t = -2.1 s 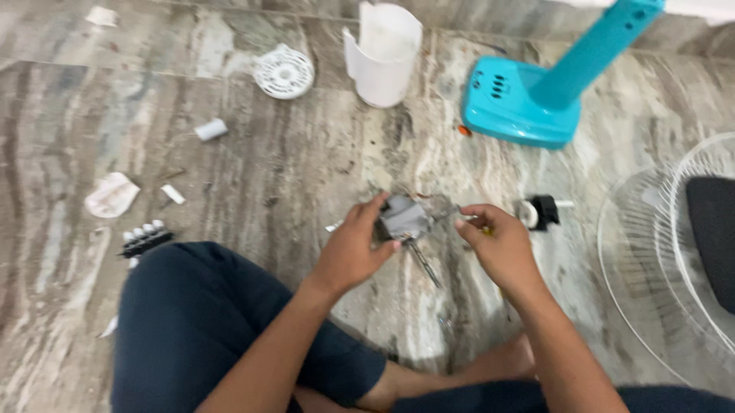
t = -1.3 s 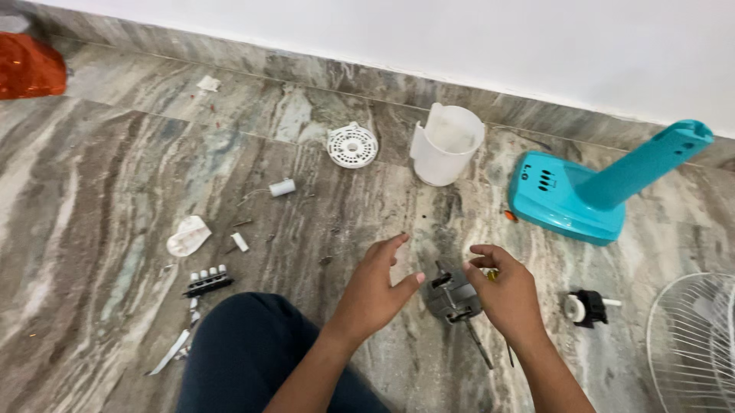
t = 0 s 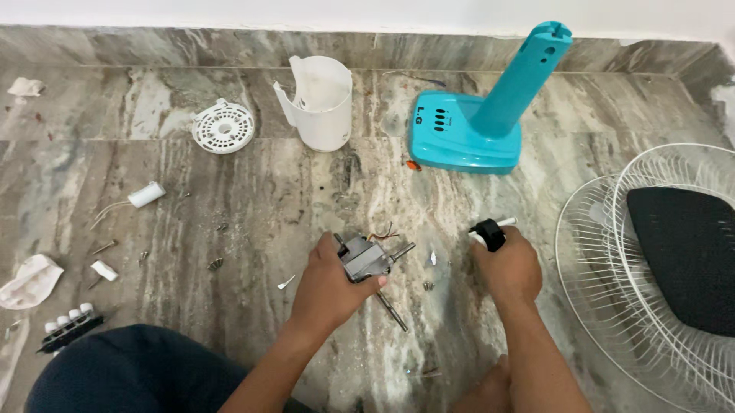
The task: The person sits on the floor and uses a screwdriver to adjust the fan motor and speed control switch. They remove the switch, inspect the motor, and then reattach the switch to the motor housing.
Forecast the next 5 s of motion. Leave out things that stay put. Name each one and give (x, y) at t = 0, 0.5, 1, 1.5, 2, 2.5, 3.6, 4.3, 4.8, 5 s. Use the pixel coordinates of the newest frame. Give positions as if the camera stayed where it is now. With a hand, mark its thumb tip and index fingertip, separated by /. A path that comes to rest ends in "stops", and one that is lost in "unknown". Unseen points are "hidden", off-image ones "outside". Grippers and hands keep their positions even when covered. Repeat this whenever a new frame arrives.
grey metal fan motor: (364, 259) (362, 262) (361, 261) (355, 245) (362, 246) (371, 259) (363, 260) stops
black gearbox with white knob: (489, 234) (394, 245) (388, 261) (400, 254) (412, 247) (414, 248) (296, 276) (276, 275) (291, 268) (296, 264)
yellow screwdriver: (496, 313) (475, 320) (454, 299) (453, 291) (439, 293) (434, 291) hidden (423, 263) hidden hidden
left hand: (383, 280)/(329, 230) (372, 266)/(345, 255) (368, 256)/(342, 259) (324, 230)/(354, 239) (366, 267)/(345, 217) (374, 291)/(358, 221) (372, 286)/(363, 218) (374, 290)/(370, 222) (377, 290)/(369, 223) (378, 285)/(362, 214)
right hand: (473, 246)/(500, 233) (425, 245)/(428, 237) (445, 237)/(430, 257) (465, 226)/(430, 230) (469, 226)/(429, 231) (463, 232)/(425, 241) (430, 273)/(390, 237) (396, 258)/(383, 220) (374, 270)/(392, 223) (374, 263)/(406, 209)

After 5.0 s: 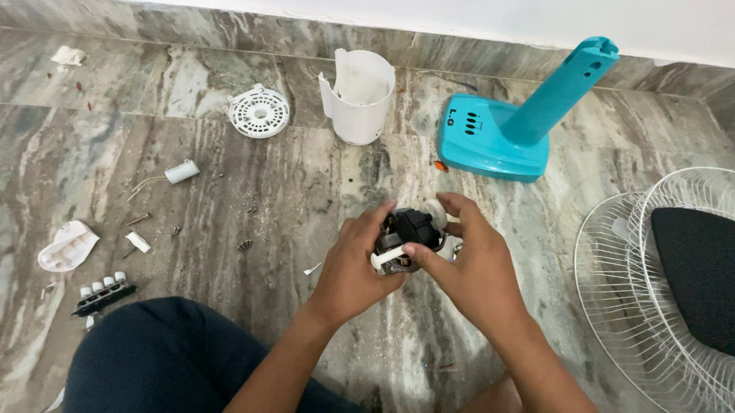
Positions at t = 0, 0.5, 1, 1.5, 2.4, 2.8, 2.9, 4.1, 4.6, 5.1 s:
left hand: (407, 274)/(394, 201) (419, 277)/(380, 206) (423, 289)/(394, 225) (420, 279)/(387, 239) (412, 267)/(390, 242) (415, 268)/(395, 229) (413, 267)/(394, 232) (406, 263)/(393, 228) (405, 270)/(390, 237) (412, 273)/(392, 246)
right hand: (407, 251)/(440, 198) (421, 251)/(439, 201) (431, 264)/(425, 213) (436, 255)/(427, 221) (447, 250)/(437, 222) stops

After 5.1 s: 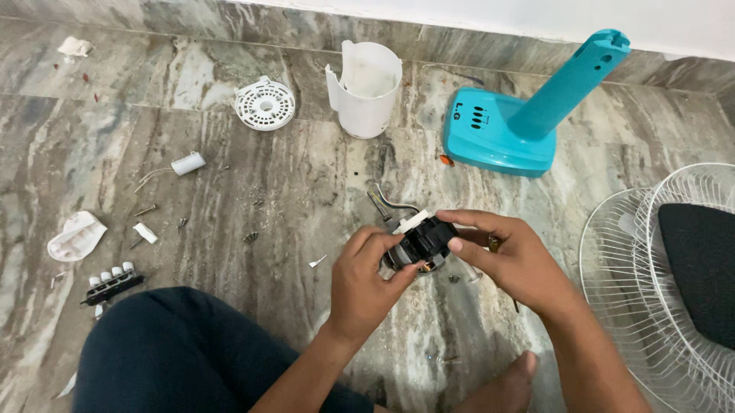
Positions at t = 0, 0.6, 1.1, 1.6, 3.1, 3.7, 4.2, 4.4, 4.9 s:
grey metal fan motor: (415, 250) (417, 249) (407, 265) (406, 264) (405, 256) (407, 259) (405, 253) (405, 252) (413, 253)
black gearbox with white knob: (427, 236) (431, 237) (417, 241) (413, 241) (408, 239) (410, 241) (407, 235) (407, 234) (417, 235)
small metal screw: (455, 279) (455, 279) (455, 279) (455, 279) (455, 279) (455, 279) (463, 280) (468, 261) (466, 243)
left hand: (419, 266)/(399, 239) (411, 258)/(387, 226) (411, 240)/(420, 218) (413, 236)/(429, 227) (412, 231)/(420, 213) (415, 230)/(421, 214) (408, 222)/(413, 206) stops
right hand: (450, 243)/(441, 216) (435, 245)/(436, 219) (412, 266)/(417, 229) (411, 256)/(431, 239) (482, 264)/(484, 256) (470, 285)/(472, 269) (468, 280)/(469, 277) (471, 259)/(475, 256) (451, 240)/(456, 240)

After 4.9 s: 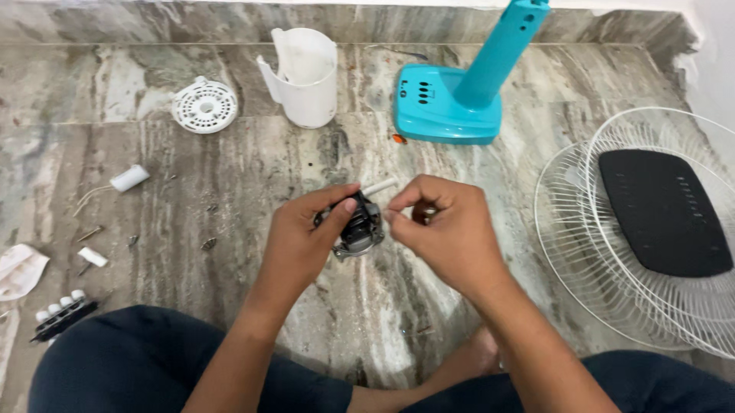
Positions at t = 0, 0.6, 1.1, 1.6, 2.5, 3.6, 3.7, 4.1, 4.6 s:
yellow screwdriver: (427, 213) (413, 218) (419, 223) (412, 228) (401, 237) (407, 205) (403, 206) stops
small metal screw: (385, 213) (373, 212) (381, 213) (370, 224) (368, 224) hidden hidden hidden hidden
right hand: (388, 216)/(394, 215) (376, 216)/(375, 207) (389, 217)/(386, 206) (378, 235)/(373, 227) (380, 235)/(368, 223) (404, 207)/(410, 194) (396, 208)/(401, 198) stops

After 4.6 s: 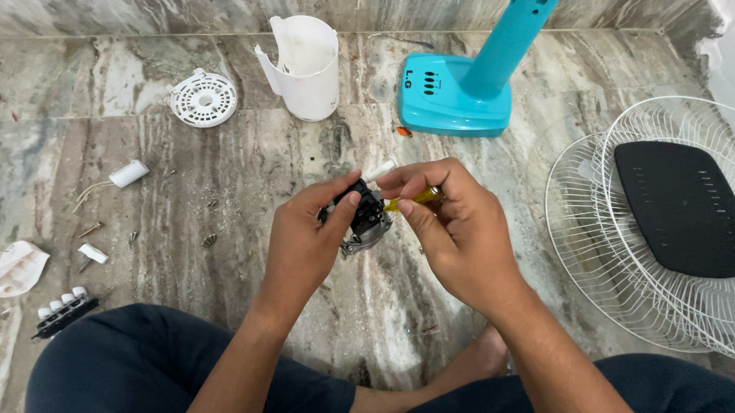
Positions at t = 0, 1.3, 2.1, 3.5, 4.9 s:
yellow screwdriver: (409, 200) (385, 211) (388, 204) (389, 201) (392, 199)
right hand: (403, 203)/(407, 194) (392, 206)/(379, 178) (401, 202)/(396, 179) stops

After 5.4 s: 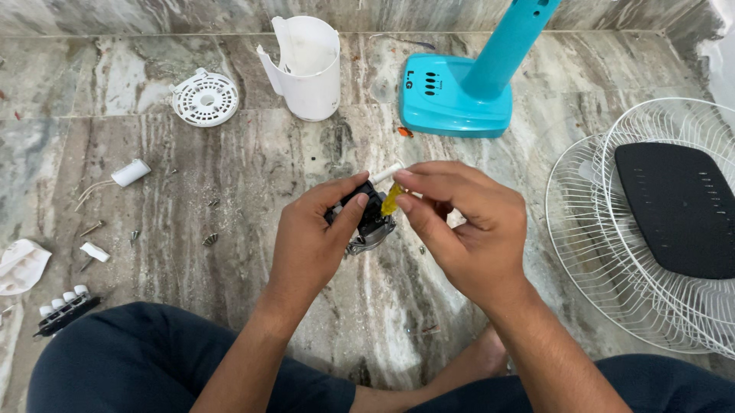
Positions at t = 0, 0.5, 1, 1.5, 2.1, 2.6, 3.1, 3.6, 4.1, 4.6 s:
right hand: (406, 201)/(404, 180) (409, 201)/(405, 174) (405, 197)/(400, 171) (402, 197)/(405, 174) (397, 197)/(432, 191) (413, 192)/(398, 162) (397, 200)/(393, 170) (401, 201)/(392, 164) (394, 202)/(399, 166) (399, 199)/(403, 168)

